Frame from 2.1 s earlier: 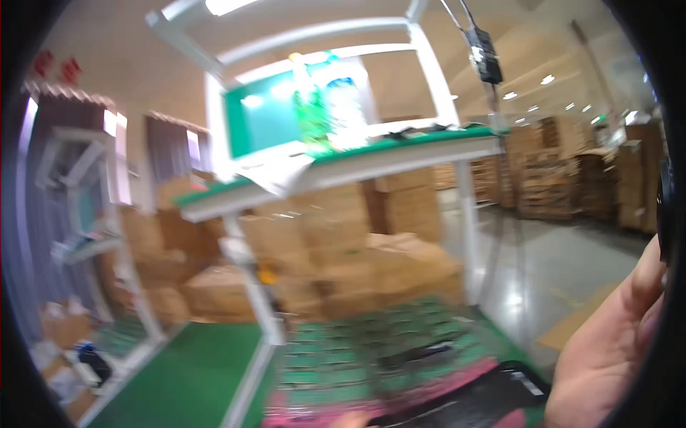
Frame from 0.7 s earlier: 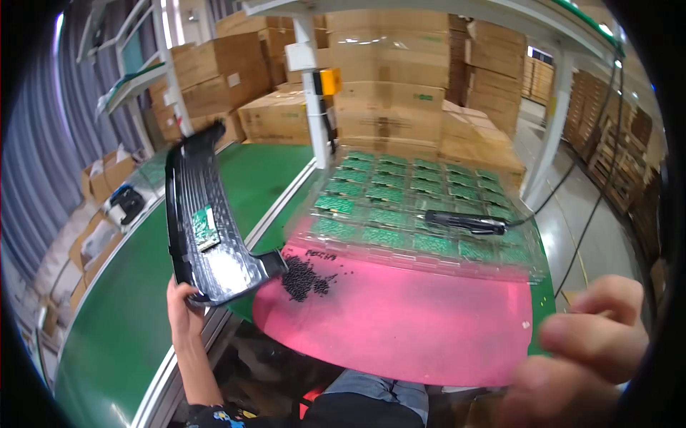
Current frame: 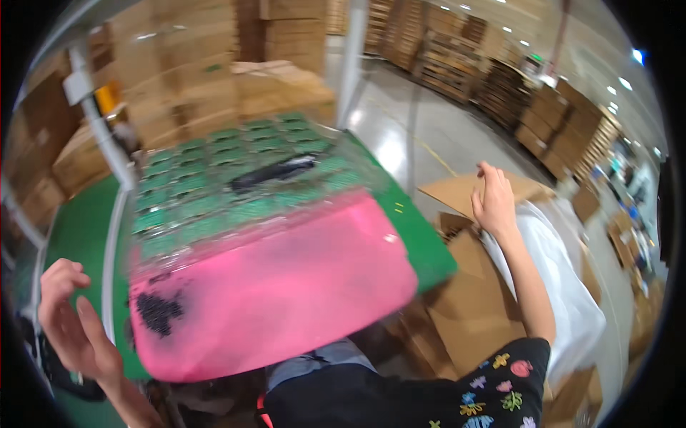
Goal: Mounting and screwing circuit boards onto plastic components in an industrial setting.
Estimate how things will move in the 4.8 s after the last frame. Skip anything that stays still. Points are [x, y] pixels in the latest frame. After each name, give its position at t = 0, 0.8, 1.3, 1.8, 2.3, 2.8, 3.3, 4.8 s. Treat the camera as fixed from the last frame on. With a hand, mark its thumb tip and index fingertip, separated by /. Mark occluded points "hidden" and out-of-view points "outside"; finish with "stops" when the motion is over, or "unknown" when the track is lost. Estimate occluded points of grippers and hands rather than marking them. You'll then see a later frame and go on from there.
white foam wrapping sheet: [552, 278] [543, 291] [524, 343] outside outside hidden hidden hidden
black plastic housing: hidden hidden hidden hidden hidden [527, 271] [520, 270] [616, 220]
left hand: [75, 325]/[62, 307] [303, 413]/[309, 418] [438, 380]/[462, 356] [407, 355]/[417, 345] [363, 352]/[369, 343] [369, 366]/[373, 354] [373, 365]/[378, 356] [427, 368]/[439, 339]
right hand: [473, 194]/[476, 170] [548, 251]/[547, 257] [433, 417]/[435, 382] outside outside [524, 285]/[533, 285] [522, 274]/[538, 278] [648, 248]/[645, 242]

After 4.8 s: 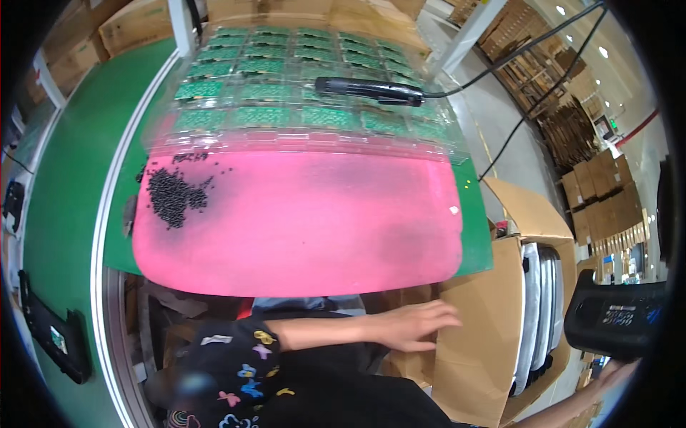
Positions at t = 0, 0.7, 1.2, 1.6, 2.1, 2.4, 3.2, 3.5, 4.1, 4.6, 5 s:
black plastic housing: [616, 318] [374, 232] [322, 214] stops
green circuit board: hidden hidden hidden [269, 92] [287, 123] [324, 182] [330, 200] [324, 213] stops
left hand: [431, 348]/[458, 325] [255, 245]/[291, 243] [293, 164]/[284, 152] [286, 173]/[275, 167] [257, 150]/[262, 94] [293, 205]/[301, 157] [294, 221]/[305, 179] [289, 232]/[298, 196] [292, 233]/[298, 199] [200, 205]/[202, 178] [203, 189]/[211, 181]
right hand: [624, 363]/[625, 355] [438, 273]/[427, 241] [287, 118]/[286, 95] [254, 98]/[259, 79] [288, 101]/[289, 97] [329, 168]/[325, 164] [366, 224]/[367, 184] [360, 232]/[356, 195] [365, 232]/[359, 197] [389, 152]/[396, 111] [361, 86]/[386, 79]

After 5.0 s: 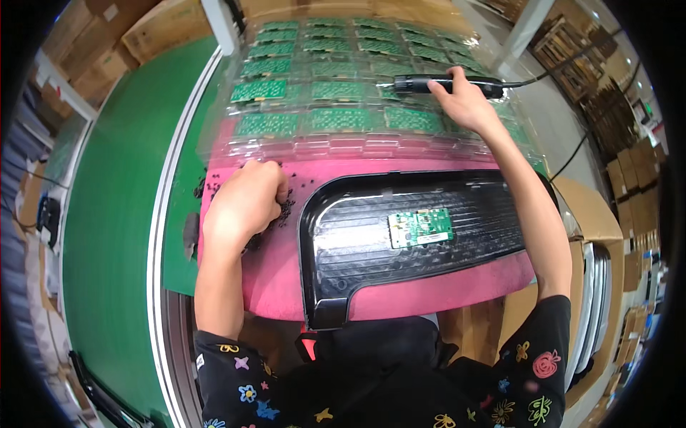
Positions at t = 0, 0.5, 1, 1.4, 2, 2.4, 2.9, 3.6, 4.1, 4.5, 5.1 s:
black electric screwdriver: [447, 86] [539, 127] [496, 167] [511, 179] [503, 174] [508, 175] [509, 157] [490, 155] [498, 182] [483, 192] [448, 176]
pinch of small black screws: [279, 199] [337, 184] [404, 227] [386, 229] [394, 229] [395, 227] hidden hidden [395, 235] [395, 233] hidden
left hand: [268, 204]/[276, 194] [331, 190]/[339, 178] [393, 230]/[400, 219] [395, 239]/[385, 224] [391, 246]/[387, 227] [389, 233]/[391, 218] [391, 250]/[391, 237] [388, 251]/[388, 240] [394, 244]/[391, 233] [396, 240]/[390, 228] [366, 219]/[367, 212]
right hand: [434, 79]/[456, 70] [547, 99]/[529, 71] [558, 154]/[526, 139] [585, 185]/[561, 165] [573, 207]/[550, 176] [569, 206]/[542, 173] [539, 149]/[513, 143] [498, 138]/[486, 138] [582, 180]/[549, 162] [578, 237]/[543, 185] [538, 240]/[499, 174]

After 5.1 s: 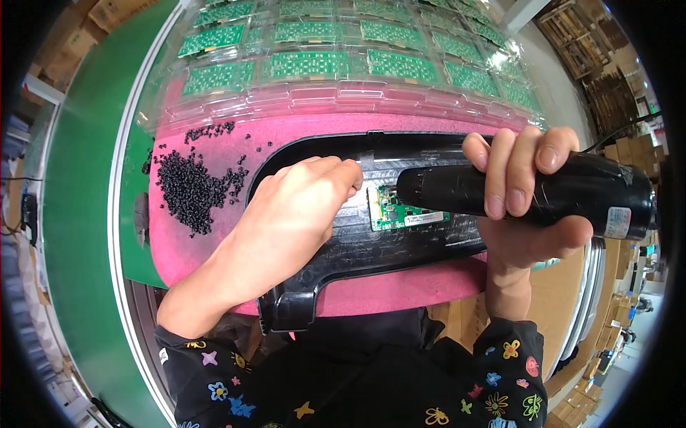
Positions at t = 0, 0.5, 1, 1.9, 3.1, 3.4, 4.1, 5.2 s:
black electric screwdriver: [525, 193] [514, 190] [537, 209] [536, 235] [506, 107] [531, 202] [536, 213] [543, 244]
pinch of small black screws: hidden hidden [387, 199] [387, 215] [363, 187] [379, 195] hidden [391, 226]
left hand: [347, 193]/[349, 184] [349, 195]/[344, 185] [370, 201]/[377, 185] [373, 214]/[379, 208] [352, 192]/[347, 184] [365, 199]/[365, 185] [377, 198]/[375, 185] [385, 236]/[378, 219]
right hand: [585, 278]/[548, 164] [593, 256]/[527, 138] [647, 244]/[609, 171] [640, 289]/[623, 227] [435, 104]/[417, 89] [634, 205]/[591, 148] [590, 241]/[527, 166] [636, 284]/[615, 216]

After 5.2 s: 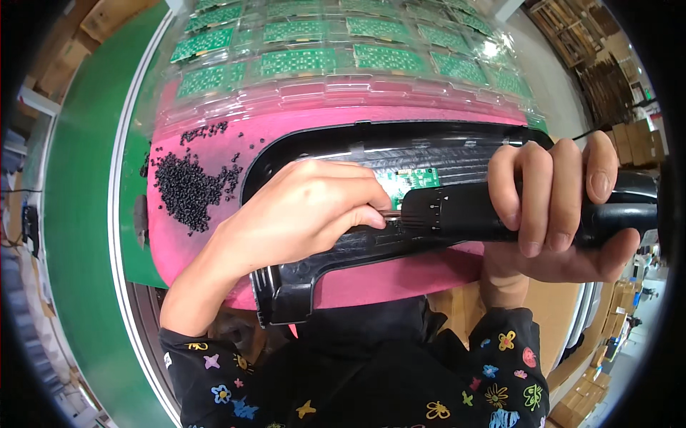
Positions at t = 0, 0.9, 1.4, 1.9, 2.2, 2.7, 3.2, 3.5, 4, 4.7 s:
black plastic housing: [399, 199] [399, 199] [399, 199] [399, 199] [399, 199] [429, 203] [479, 243] [440, 206] [432, 221] [63, 293]
green circuit board: [403, 186] [403, 186] [403, 186] [403, 186] [403, 186] [410, 209] [444, 248] [410, 212] [404, 230] [79, 314]
black electric screwdriver: [527, 211] [565, 172] [564, 174] [555, 138] [507, 77] [575, 72] stops
right hand: [635, 252]/[604, 183] [580, 162]/[543, 133] [564, 164]/[540, 135] [559, 112]/[517, 103] [539, 77]/[527, 73] unknown

